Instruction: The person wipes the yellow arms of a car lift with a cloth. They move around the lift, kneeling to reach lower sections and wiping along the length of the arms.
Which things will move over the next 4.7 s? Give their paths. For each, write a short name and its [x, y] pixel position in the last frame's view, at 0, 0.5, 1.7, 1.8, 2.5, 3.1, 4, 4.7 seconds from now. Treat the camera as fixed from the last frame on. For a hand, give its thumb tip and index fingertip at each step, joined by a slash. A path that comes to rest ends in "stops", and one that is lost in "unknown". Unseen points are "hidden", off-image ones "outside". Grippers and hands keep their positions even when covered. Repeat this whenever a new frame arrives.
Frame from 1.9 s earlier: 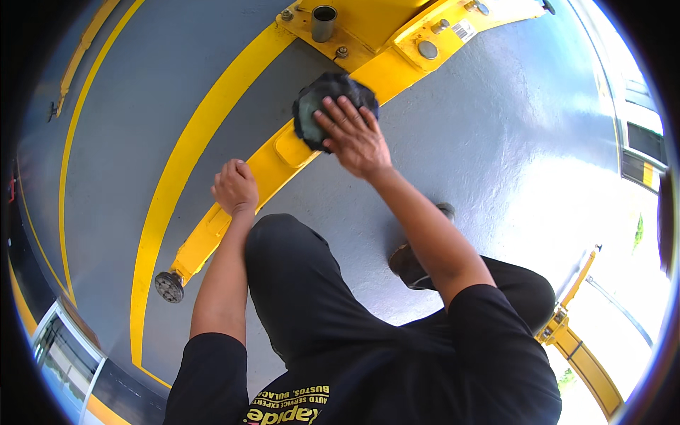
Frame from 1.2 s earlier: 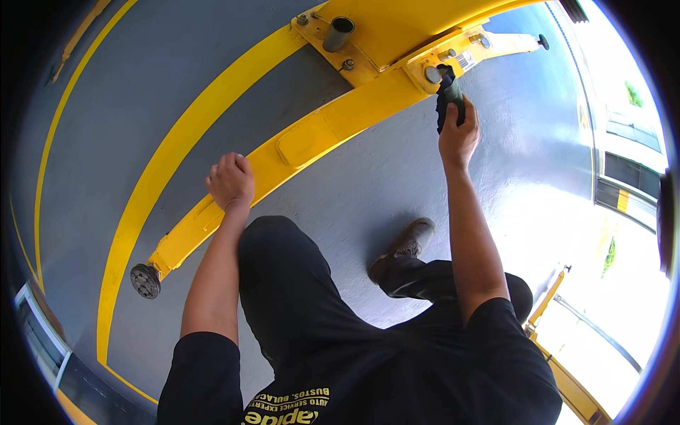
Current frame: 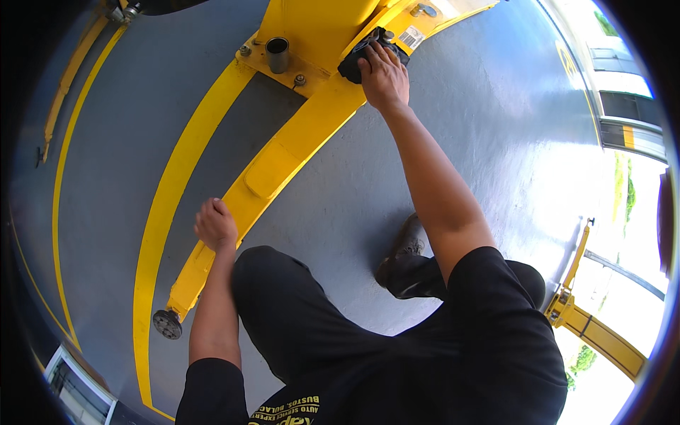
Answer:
dark round cleaning cloth: [371, 55] [379, 83] [395, 68] [408, 68] [376, 55] [376, 53] [372, 95] [380, 58]
right hand: [358, 62]/[363, 47] [380, 84]/[382, 81] [387, 68]/[390, 62] [405, 65]/[410, 57] [372, 65]/[369, 53] [377, 46]/[392, 43] [372, 95]/[374, 88] [382, 60]/[379, 53]

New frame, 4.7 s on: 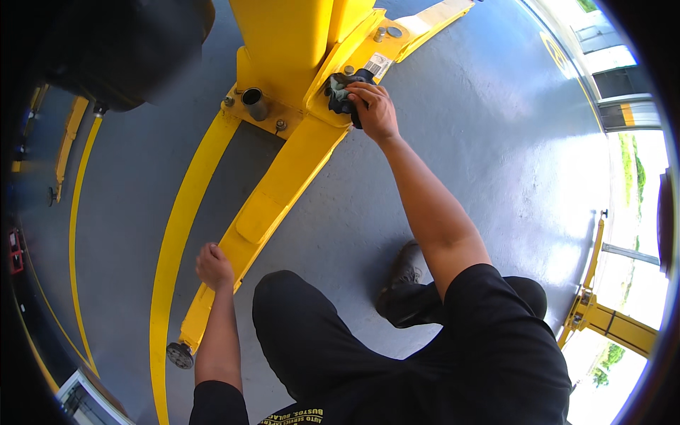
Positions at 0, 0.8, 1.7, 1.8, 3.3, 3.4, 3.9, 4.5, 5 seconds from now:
dark round cleaning cloth: [348, 92] [355, 70] [376, 45] [378, 44] [390, 21] [382, 33] [377, 31] [367, 20] [361, 28]
left hand: [212, 244]/[212, 245] [357, 132]/[362, 117] [388, 110]/[384, 94] [388, 111]/[385, 96] [391, 102]/[386, 90] stops
right hand: [351, 95]/[348, 88] [350, 73]/[350, 65] [371, 51]/[369, 47] [371, 46]/[369, 43] [385, 21]/[387, 21] [382, 38]/[386, 30] [380, 36]/[382, 30] [370, 28]/[369, 19] [367, 39]/[364, 20]

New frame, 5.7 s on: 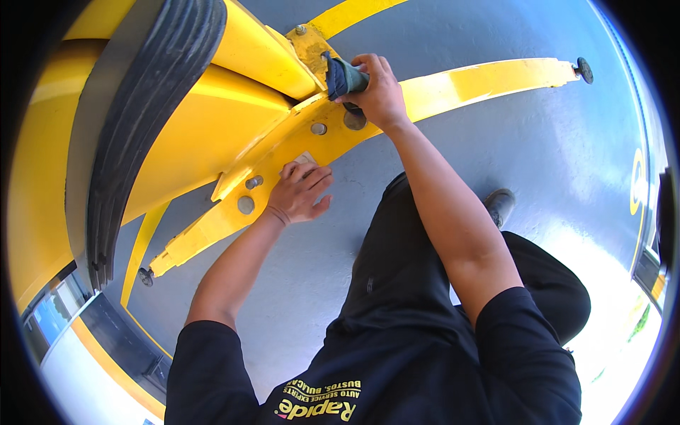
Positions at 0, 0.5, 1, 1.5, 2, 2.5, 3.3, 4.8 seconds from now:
dark round cleaning cloth: [344, 79] [351, 84] [334, 99] [366, 74] [319, 110] [328, 96] [314, 117] [335, 192]
left hand: [327, 196]/[329, 181] [327, 194]/[328, 180] [325, 196]/[328, 181] [329, 194]/[329, 179] [324, 195]/[326, 180] [326, 196]/[327, 180] [328, 195]/[329, 179] [287, 184]/[328, 165]
right hand: [338, 100]/[360, 62] [336, 99]/[347, 97] [334, 100]/[338, 102] [354, 85]/[363, 88] [319, 123]/[322, 120] [342, 110]/[335, 84] [314, 132]/[315, 129] [366, 153]/[357, 148]

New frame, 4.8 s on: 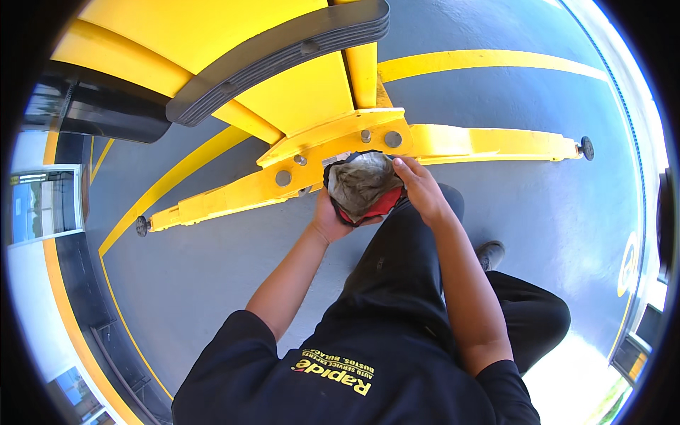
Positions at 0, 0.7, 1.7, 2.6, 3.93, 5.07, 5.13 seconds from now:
dark round cleaning cloth: [364, 186] [335, 156] [275, 194] [296, 165] [291, 156] [260, 160] [260, 160]
left hand: [330, 167]/[365, 165] [356, 166]/[343, 142] [272, 192]/[275, 182] [281, 152]/[288, 152] [303, 151]/[304, 152] [270, 172]/[256, 168] [267, 170]/[256, 168]
right hand: [398, 159]/[390, 159] [401, 166]/[391, 165] [395, 164]/[384, 163] [398, 162]/[385, 160] [369, 165]/[357, 166] [395, 162]/[383, 160] [393, 161]/[381, 159]

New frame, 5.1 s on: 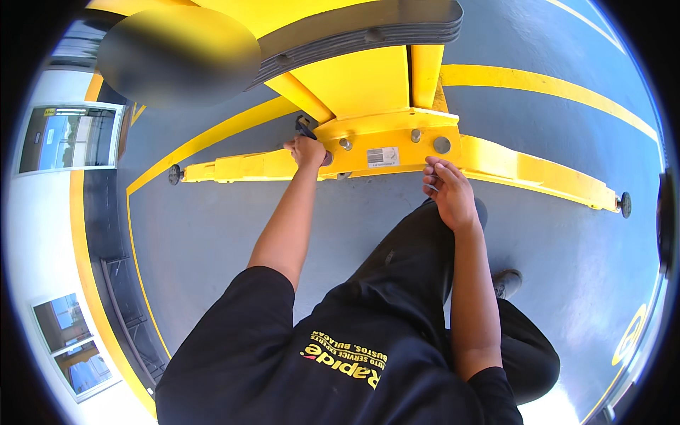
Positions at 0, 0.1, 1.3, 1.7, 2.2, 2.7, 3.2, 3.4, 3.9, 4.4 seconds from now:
dark round cleaning cloth: [306, 132] [306, 131] [343, 132] [352, 137] [342, 134] [339, 133] [310, 148] [315, 144] [310, 145] [332, 126]
left hand: [313, 145]/[300, 139] [311, 142]/[300, 138] [346, 143]/[343, 142] [345, 151]/[348, 144] [342, 145]/[346, 136] [345, 141]/[342, 132] [316, 157]/[310, 142] [320, 159]/[317, 145] [312, 141]/[311, 138] [343, 139]/[337, 141]
right hand: [439, 165]/[428, 160] [437, 163]/[426, 159] [437, 167]/[426, 161] [433, 160]/[423, 155] [447, 170]/[437, 164] [435, 165]/[424, 160] [441, 165]/[430, 160] [441, 166]/[431, 161] [439, 165]/[429, 160] [425, 160]/[415, 156]

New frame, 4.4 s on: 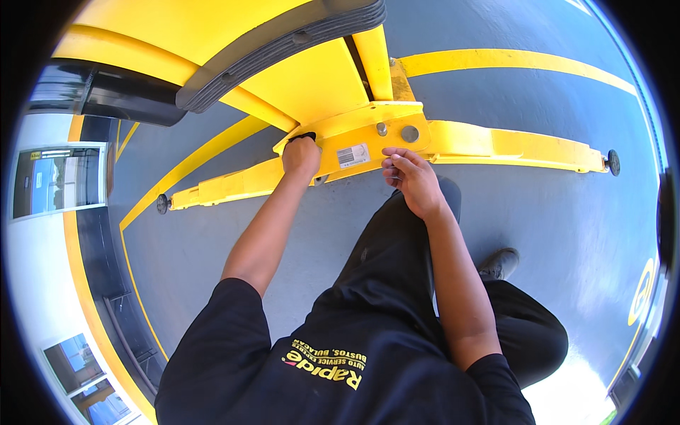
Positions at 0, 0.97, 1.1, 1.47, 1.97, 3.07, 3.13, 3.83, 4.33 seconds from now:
dark round cleaning cloth: [303, 138] [542, 163] [515, 135] [442, 136] [444, 123] [534, 150] [532, 149] [576, 155] [547, 143]
left hand: [315, 149]/[310, 151] [428, 147]/[437, 139] [424, 149]/[433, 145] [416, 158]/[423, 157] [416, 153]/[424, 153] [419, 153]/[421, 148] [420, 152]/[422, 147] [425, 149]/[426, 145] [453, 128]/[453, 122]
right hand: [395, 155]/[384, 153] [529, 159]/[534, 167] [500, 143]/[513, 150] [437, 135]/[441, 121] [447, 113]/[451, 118] [536, 145]/[548, 136] [524, 147]/[535, 135] [566, 150]/[578, 151] [538, 142]/[542, 131]

